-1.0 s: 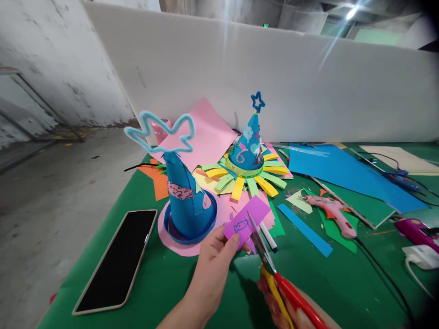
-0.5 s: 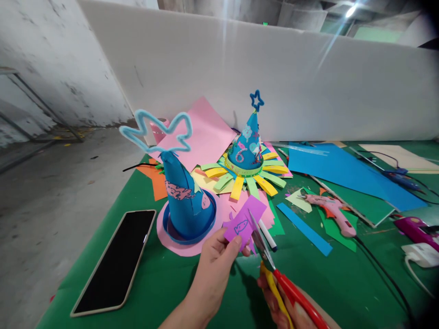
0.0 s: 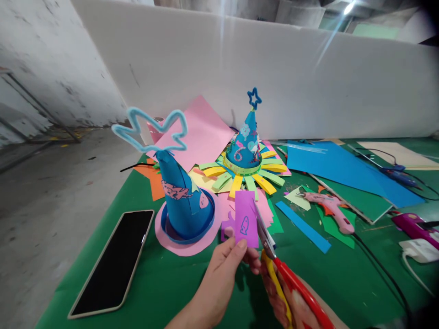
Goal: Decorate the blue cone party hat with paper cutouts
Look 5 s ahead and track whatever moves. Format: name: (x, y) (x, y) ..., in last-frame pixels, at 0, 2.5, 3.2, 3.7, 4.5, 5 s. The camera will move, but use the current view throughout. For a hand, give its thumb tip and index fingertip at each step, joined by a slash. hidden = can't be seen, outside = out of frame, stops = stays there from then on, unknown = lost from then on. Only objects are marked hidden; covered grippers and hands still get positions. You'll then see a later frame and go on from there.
purple paper with fish drawing: (246, 219) (237, 220) (237, 221) (237, 221) (232, 217) (235, 220)
red and yellow scissors: (270, 254) (280, 269) (278, 266) (278, 267) (269, 263) (266, 258)
left hand: (248, 240)/(259, 258) (238, 226)/(235, 238) (239, 228)/(236, 240) (240, 229)/(237, 240) (244, 222)/(243, 229) (252, 225)/(252, 240)
right hand: (279, 288)/(262, 280) (296, 307)/(275, 290) (287, 297)/(273, 293) (289, 298)/(271, 295) (267, 287)/(257, 285) (270, 289)/(251, 275)

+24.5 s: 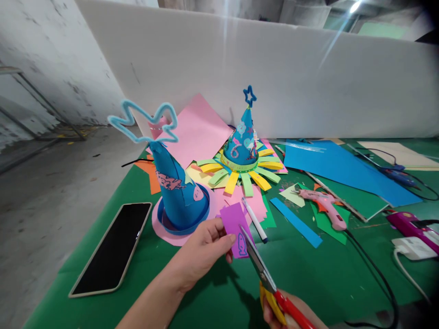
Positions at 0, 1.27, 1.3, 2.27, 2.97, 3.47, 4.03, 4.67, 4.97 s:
purple paper with fish drawing: (236, 229) (237, 230) (237, 230) (231, 207) (235, 213) stops
left hand: (246, 236)/(247, 243) (242, 239)/(239, 251) (243, 239)/(240, 251) (233, 215)/(229, 228) (237, 221)/(232, 235) stops

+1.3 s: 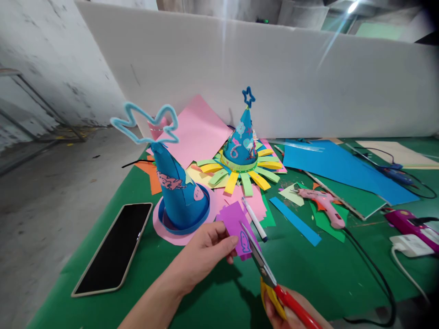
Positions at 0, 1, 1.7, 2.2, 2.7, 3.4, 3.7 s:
purple paper with fish drawing: (237, 228) (231, 206) (235, 212) stops
left hand: (242, 237)/(240, 249) (233, 214)/(229, 226) (237, 220)/(232, 234) stops

